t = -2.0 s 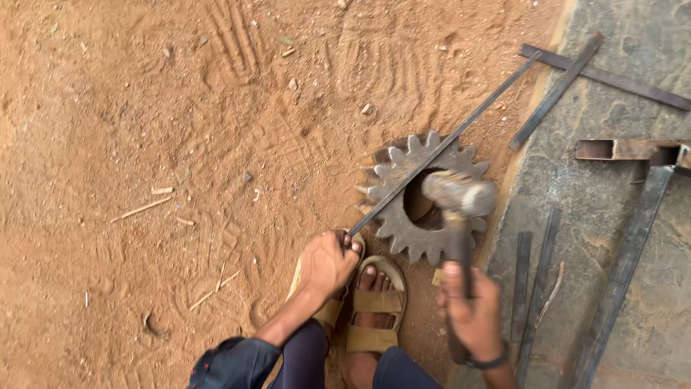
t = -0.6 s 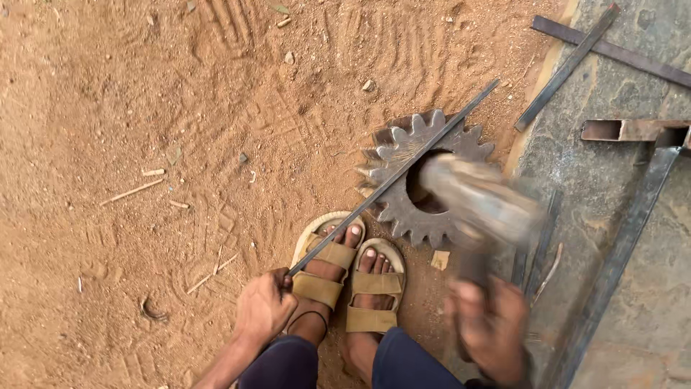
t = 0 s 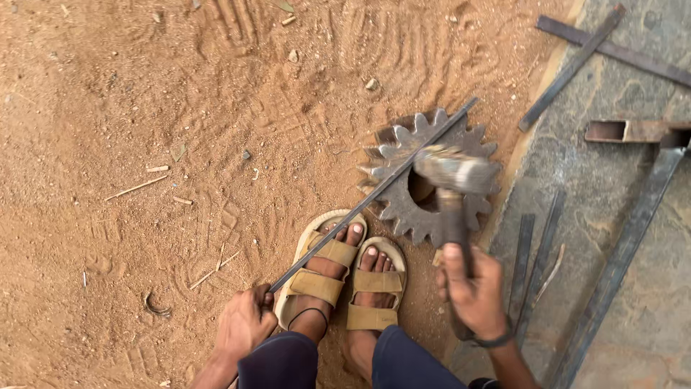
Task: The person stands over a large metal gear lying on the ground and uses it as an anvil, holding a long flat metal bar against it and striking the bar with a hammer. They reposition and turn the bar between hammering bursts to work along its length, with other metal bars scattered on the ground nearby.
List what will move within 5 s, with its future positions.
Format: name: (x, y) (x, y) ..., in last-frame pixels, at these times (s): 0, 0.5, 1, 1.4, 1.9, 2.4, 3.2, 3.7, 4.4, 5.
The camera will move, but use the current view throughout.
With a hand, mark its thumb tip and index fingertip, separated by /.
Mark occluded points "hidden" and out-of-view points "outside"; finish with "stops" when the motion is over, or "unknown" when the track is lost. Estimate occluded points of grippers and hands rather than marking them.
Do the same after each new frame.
long thin metal bar: (373, 197) (354, 217) (332, 244) (308, 261) (295, 267) (384, 163) (476, 131) (514, 120) (399, 154) (405, 147)
hammer with dark handle: (453, 221) (440, 221) (620, 338) (496, 252) (431, 236) (456, 282) (439, 274) (438, 278) (437, 272) (442, 271)
left hand: (269, 299)/(269, 297) (248, 317)/(246, 320) (225, 338)/(229, 338) (207, 345)/(211, 342) (187, 365)/(196, 359) (288, 267)/(291, 264) (470, 200)/(486, 208) (516, 167)/(537, 184) (348, 258)/(337, 249) (310, 243)/(314, 247)
right hand: (457, 262)/(450, 271) (470, 238)/(456, 254) (585, 320)/(545, 276) (487, 284)/(470, 285) (425, 263)/(425, 271) (448, 308)/(446, 317) (427, 291)/(422, 303) (424, 293)/(421, 307) (425, 290)/(421, 306) (431, 287)/(419, 296)

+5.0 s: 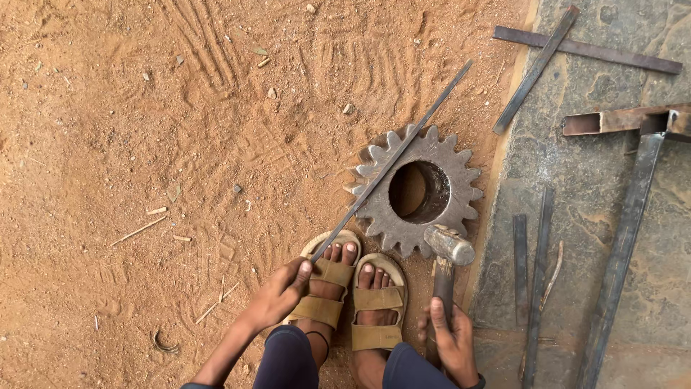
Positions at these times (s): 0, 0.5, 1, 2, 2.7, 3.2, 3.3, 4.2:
long thin metal bar: (390, 163) (347, 230) (339, 242) (309, 283) (306, 287) (342, 232) (374, 188) (446, 154)
hammer with dark handle: (444, 282) (463, 269) (425, 223) (615, 307) (451, 261) (451, 269) (443, 272) (437, 295)
left hand: (306, 267)/(313, 270) (259, 318)/(257, 321) (246, 329)/(245, 334) (225, 374)/(221, 369) (223, 377)/(218, 378) (261, 325)/(263, 329) (295, 292)/(300, 292) (456, 220)/(478, 216)
right hand: (433, 299)/(424, 310) (461, 293)/(455, 294) (420, 246)/(420, 252) (519, 313)/(506, 299) (427, 280)/(439, 275) (444, 293)/(444, 309) (438, 294)/(438, 307) (428, 299)/(422, 308)

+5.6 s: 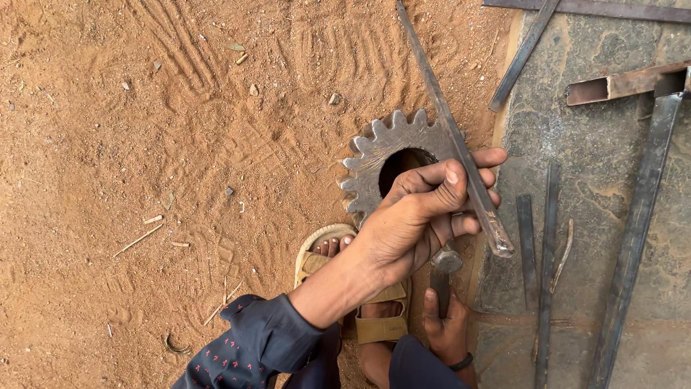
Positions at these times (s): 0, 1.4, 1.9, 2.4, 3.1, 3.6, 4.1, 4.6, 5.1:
long thin metal bar: (450, 126) (451, 128) (450, 127) (450, 127) (447, 131) (384, 144) (397, 151) (401, 157) (375, 202)
hammer with dark handle: (439, 287) (441, 288) (440, 288) (441, 289) (442, 289) (442, 279) (459, 275) (416, 234) (424, 229)
left hand: (459, 173)/(495, 166) (455, 174)/(488, 177) (455, 171)/(489, 177) (454, 169)/(486, 181) (452, 182)/(480, 200) (366, 255)/(372, 257) (325, 272)/(327, 245) (324, 277)/(326, 253) (283, 314)/(292, 307)
right hand: (429, 290)/(429, 301) (430, 290)/(427, 302) (430, 288)/(427, 302) (431, 290)/(426, 301) (430, 290)/(427, 302) (431, 287)/(428, 301) (455, 298)/(453, 309) (424, 269)/(424, 288) (428, 249)/(438, 264)

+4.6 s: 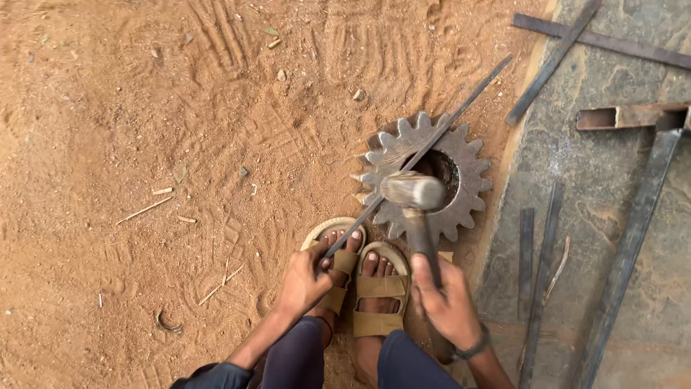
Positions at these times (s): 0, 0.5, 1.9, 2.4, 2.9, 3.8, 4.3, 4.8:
long thin metal bar: (413, 160) (383, 201) (309, 271) (364, 183) (426, 114) (473, 104) (434, 118) (419, 137)
hammer with dark handle: (420, 236) (430, 231) (414, 233) (438, 280) (435, 274) (427, 283) (430, 283) (433, 272)
left hand: (326, 269)/(328, 246) (281, 302)/(289, 296) (219, 352)/(222, 347) (278, 266)/(282, 259) (417, 178)/(428, 193) (465, 140)/(488, 155) (434, 182)/(438, 201) (340, 236)/(340, 238)
right hand: (426, 270)/(422, 289) (433, 250)/(440, 267) (408, 256)/(423, 275) (434, 294)/(428, 313) (428, 290)/(421, 307) (422, 296)/(417, 320) (422, 295)/(417, 319) (425, 288)/(418, 309)

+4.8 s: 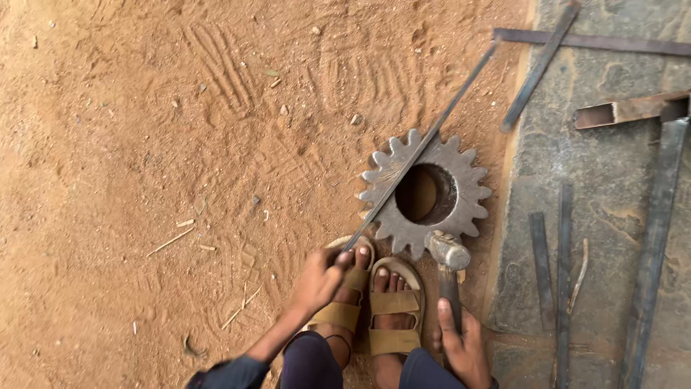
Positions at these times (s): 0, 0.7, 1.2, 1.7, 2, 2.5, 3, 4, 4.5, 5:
long thin metal bar: (418, 152) (376, 207) (370, 228) (365, 250) (355, 272) (344, 287) (407, 144) (466, 121) (484, 111) (484, 113)
hammer with dark handle: (448, 285) (592, 352) (519, 233) (457, 240) (648, 329) (448, 276) (462, 288) (453, 298) stops
left hand: (349, 254)/(351, 256) (305, 296)/(299, 302) (301, 320)/(297, 329) (292, 346)/(287, 343) (279, 363)/(272, 368) (273, 369)/(268, 369) (376, 228)/(388, 233) (467, 173)/(502, 176) (491, 156)/(531, 157) (491, 154)/(533, 157)
right hand: (441, 302)/(437, 325) (676, 365)/(625, 357) (523, 275)/(513, 273) (452, 269)/(453, 277) (570, 315)/(546, 290) (446, 301)/(450, 310) (456, 307)/(453, 319) (445, 311)/(444, 328) stops

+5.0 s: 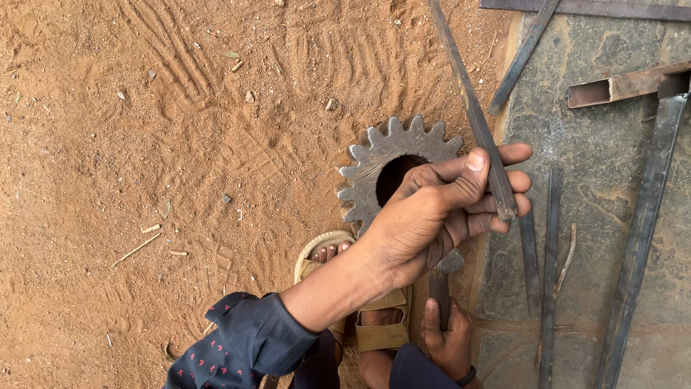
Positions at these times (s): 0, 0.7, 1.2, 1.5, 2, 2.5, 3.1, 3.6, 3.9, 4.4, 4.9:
long thin metal bar: (472, 105) (383, 138) (388, 131) (381, 153) (369, 178) (358, 235) (399, 130) (425, 136) (449, 134) (452, 136) (391, 152)
hammer with dark handle: (439, 287) (440, 279) (444, 273) (501, 275) (439, 202) (434, 222) (466, 274) (454, 278) (450, 282) (449, 284) (449, 277)
left hand: (480, 155)/(525, 153) (333, 272)/(353, 279) (331, 259)/(325, 246) (317, 284)/(318, 284) (301, 299)/(298, 297) (280, 345)/(282, 351) (373, 246)/(389, 249) (429, 237)/(445, 245) (464, 208)/(487, 227) (464, 198)/(494, 218) (347, 283)/(340, 261)
right hand: (430, 300)/(430, 316) (432, 295)/(431, 309) (436, 290)/(431, 304) (491, 313)/(481, 305) (442, 243)/(440, 251) (428, 247)/(431, 254) (460, 300)/(453, 310) (446, 300)/(443, 315) (440, 297)/(436, 312) stops

